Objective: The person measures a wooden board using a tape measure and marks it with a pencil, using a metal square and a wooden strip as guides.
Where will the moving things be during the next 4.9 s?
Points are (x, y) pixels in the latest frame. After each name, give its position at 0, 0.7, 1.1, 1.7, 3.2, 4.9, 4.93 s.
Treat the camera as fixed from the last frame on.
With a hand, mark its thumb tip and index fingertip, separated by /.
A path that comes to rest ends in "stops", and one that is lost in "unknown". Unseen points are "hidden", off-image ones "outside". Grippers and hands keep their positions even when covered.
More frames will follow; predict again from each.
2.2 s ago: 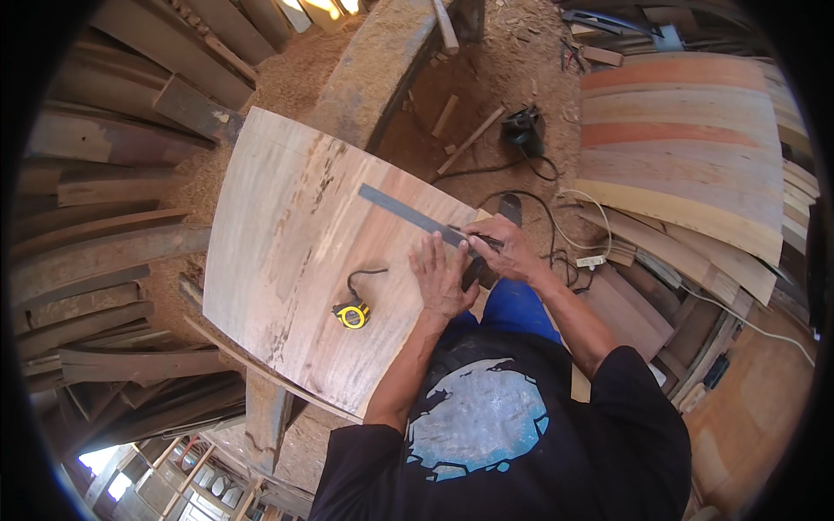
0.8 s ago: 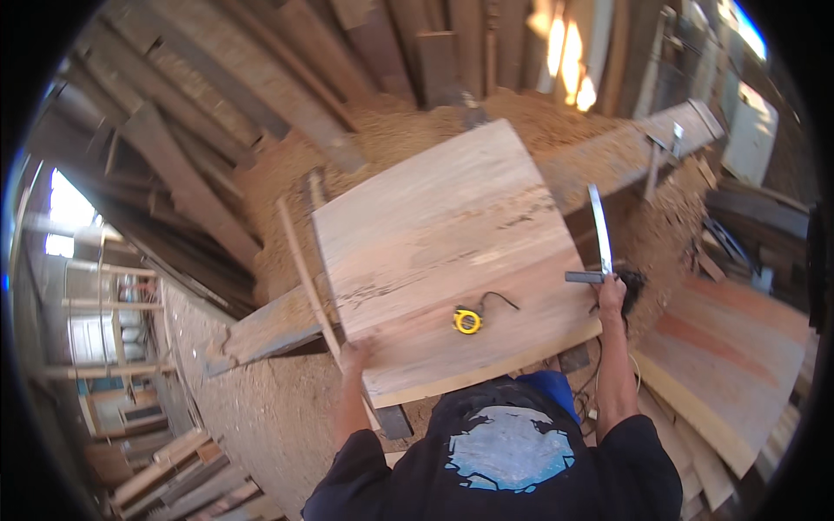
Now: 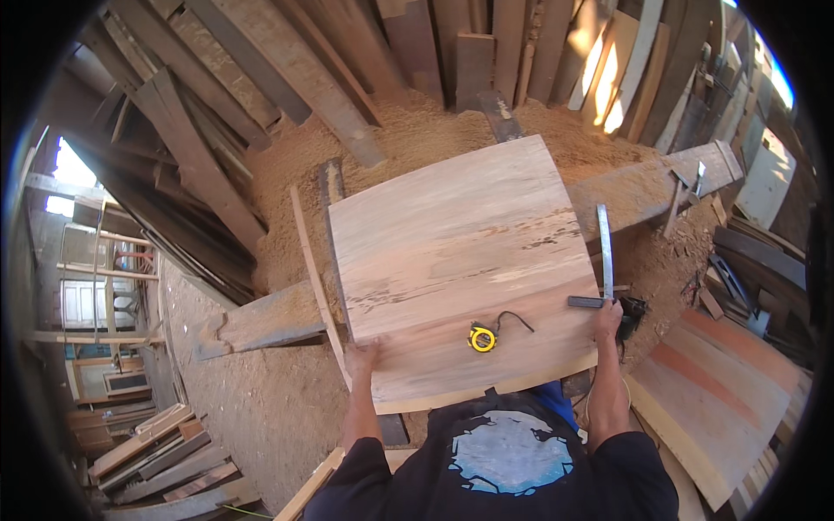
left hand: (377, 340)/(356, 348) (376, 342)/(356, 349) (383, 340)/(358, 345) (380, 341)/(360, 345) (385, 340)/(365, 346) (383, 356)/(371, 357) (383, 356)/(371, 358)

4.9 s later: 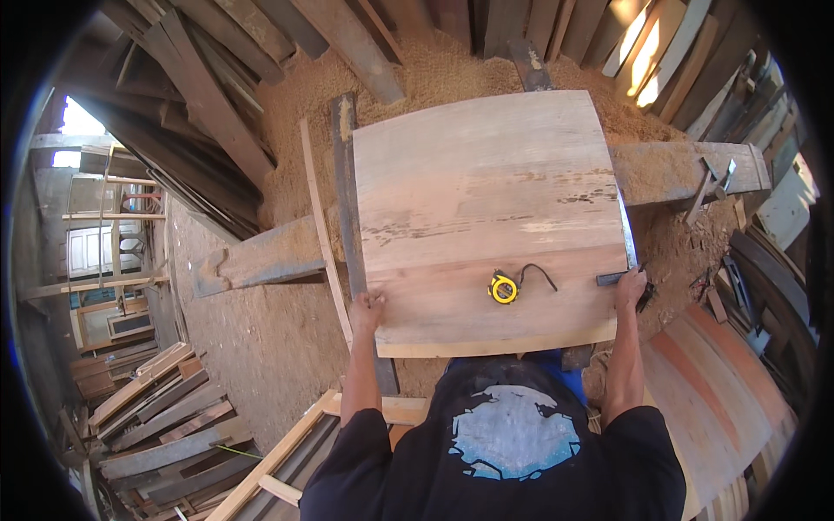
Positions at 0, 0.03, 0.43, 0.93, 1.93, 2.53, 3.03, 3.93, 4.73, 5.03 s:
L-shaped metal square: (629, 244) (629, 243) (623, 242) (643, 235) (576, 235) stops
yellow tape measure: (503, 289) (503, 289) (503, 289) (503, 289) (503, 289) (508, 272) (462, 252) (525, 370) (637, 327) (634, 322)
dark pencil: hidden hidden hidden hidden (577, 276) (614, 309) (630, 287) hidden (667, 337) (665, 334)
left hand: (384, 297)/(372, 298) (384, 297)/(372, 298) (380, 297)/(367, 297) (369, 293)/(350, 284) (393, 288)/(370, 271) (498, 274)/(503, 249) (462, 263)/(435, 238) (512, 356)/(510, 349) (372, 330)/(373, 329) (357, 330)/(357, 330)
right hand: (636, 263)/(635, 269) (636, 264)/(634, 270) (629, 261)/(629, 265) (647, 263)/(639, 263) (577, 286)/(577, 285) (610, 311)/(609, 309) (628, 290)/(628, 285) (514, 369)/(521, 347) (623, 335)/(637, 311) (622, 333)/(633, 307)

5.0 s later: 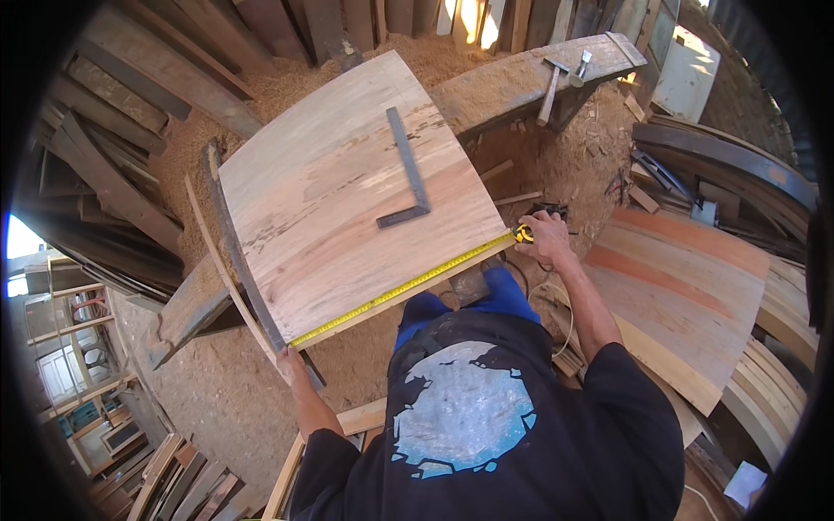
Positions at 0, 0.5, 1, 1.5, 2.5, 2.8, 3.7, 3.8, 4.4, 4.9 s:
yellow tape measure: (524, 233) (525, 236) (485, 240) (470, 229) (363, 90) (403, 67) (424, 65) (436, 68) (494, 86) (489, 102)
dark pencil: (569, 233) (572, 233) hidden hidden (409, 76) (447, 56) (470, 65) (480, 69) hidden hidden
left hand: (287, 344)/(287, 344) (294, 343)/(291, 341) (300, 341)/(296, 339) (294, 323)/(286, 322) (346, 189)/(313, 202) (345, 198)/(312, 209) (342, 201)/(309, 209) (342, 201)/(309, 209) (340, 201)/(308, 209) (335, 197)/(303, 207)
right hand: (520, 250)/(522, 222) (522, 252)/(525, 229) (480, 247)/(488, 231) (462, 234)/(470, 225) (364, 95)/(374, 92) (403, 72)/(409, 68) (421, 72)/(427, 68) (433, 76)/(441, 72) (488, 96)/(497, 91) (479, 109)/(493, 109)

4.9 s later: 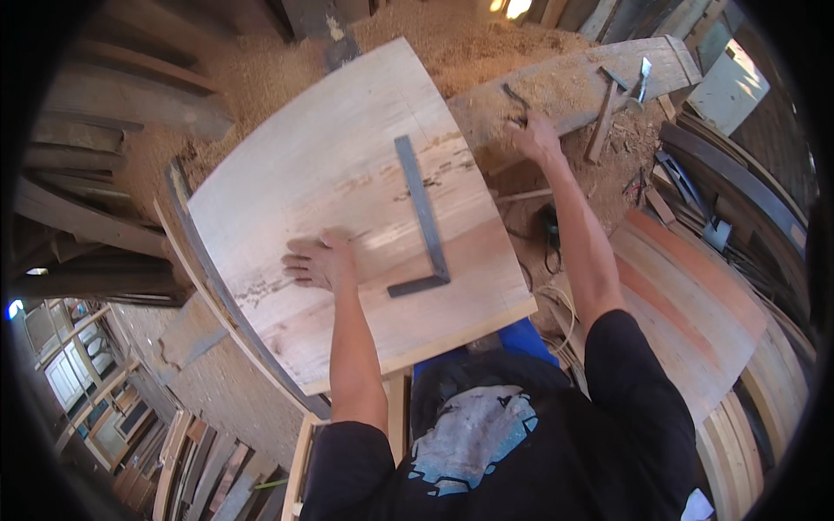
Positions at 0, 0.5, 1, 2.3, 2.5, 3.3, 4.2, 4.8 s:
L-shaped metal square: (427, 228) (428, 230) (328, 302) (314, 295) stops
yellow tape measure: (524, 121) (543, 176) (511, 186) (503, 112) stops
dark pencil: hidden (530, 208) (508, 199) (443, 230) (417, 285) (510, 333) (512, 326) (511, 326)
long thin wooden strip: (219, 317) (219, 317) (219, 317) (215, 197) (324, 147) (431, 181) (430, 193) (430, 189)
left hand: (324, 233)/(286, 246) (424, 294)/(421, 274) (358, 339)/(349, 326) (283, 316)/(278, 308) (365, 240)/(360, 233) (416, 146)/(371, 123) (430, 154)/(386, 119) (432, 156)/(390, 121)
right hand: (507, 123)/(522, 119) (556, 150)/(540, 159) (504, 175)/(506, 173) (429, 234)/(434, 223) (409, 292)/(415, 276) (500, 334)/(500, 327) (506, 326)/(504, 321) (505, 327)/(503, 321)

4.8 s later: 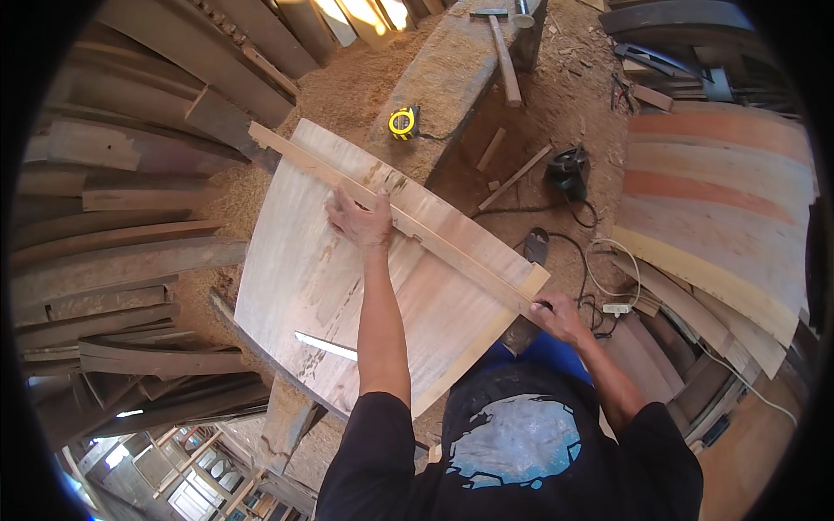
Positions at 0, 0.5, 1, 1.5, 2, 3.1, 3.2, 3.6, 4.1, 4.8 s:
left hand: (384, 193)/(336, 187) (382, 195)/(339, 187) (376, 192)/(337, 185) (376, 191)/(338, 186) (366, 196)/(341, 187) (376, 193)/(339, 188) (377, 193)/(340, 187) (377, 194)/(340, 187) (375, 195)/(340, 188) (366, 193)/(343, 185)

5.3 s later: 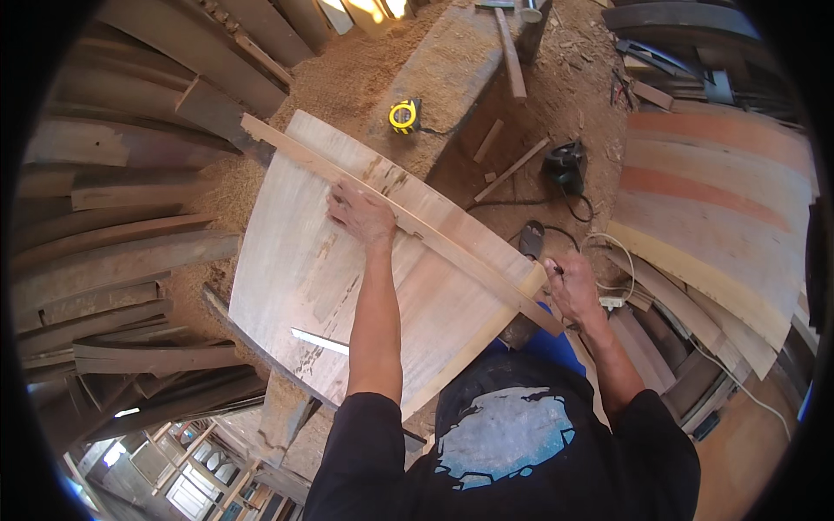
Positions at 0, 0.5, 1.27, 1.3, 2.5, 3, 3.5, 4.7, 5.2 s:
yellow tape measure: (405, 116) (405, 116) (405, 116) (405, 116) (405, 116) (405, 116) (405, 116) (424, 101) (397, 138)
dark pencil: (556, 270) (409, 193) (444, 226) (451, 231) (538, 285) (517, 315) (394, 311) hidden (423, 173)
long thin wooden strip: (400, 216) (394, 206) (403, 212) (404, 213) (407, 219) (384, 231) (261, 372) (274, 394) (274, 394)
left hand: (365, 194)/(339, 180) (372, 193)/(346, 180) (371, 194)/(344, 181) (371, 194)/(344, 181) (367, 194)/(342, 179) (337, 209)/(317, 206) (248, 362)/(238, 368) (352, 368)/(332, 365) (390, 369)/(377, 359)
right hand: (542, 270)/(550, 254) (405, 200)/(400, 188) (445, 231)/(438, 225) (452, 236)/(444, 229) (536, 282)/(540, 276) (518, 324)/(515, 313) (395, 332)/(389, 310) (416, 118)/(435, 81) (407, 141)/(399, 128)

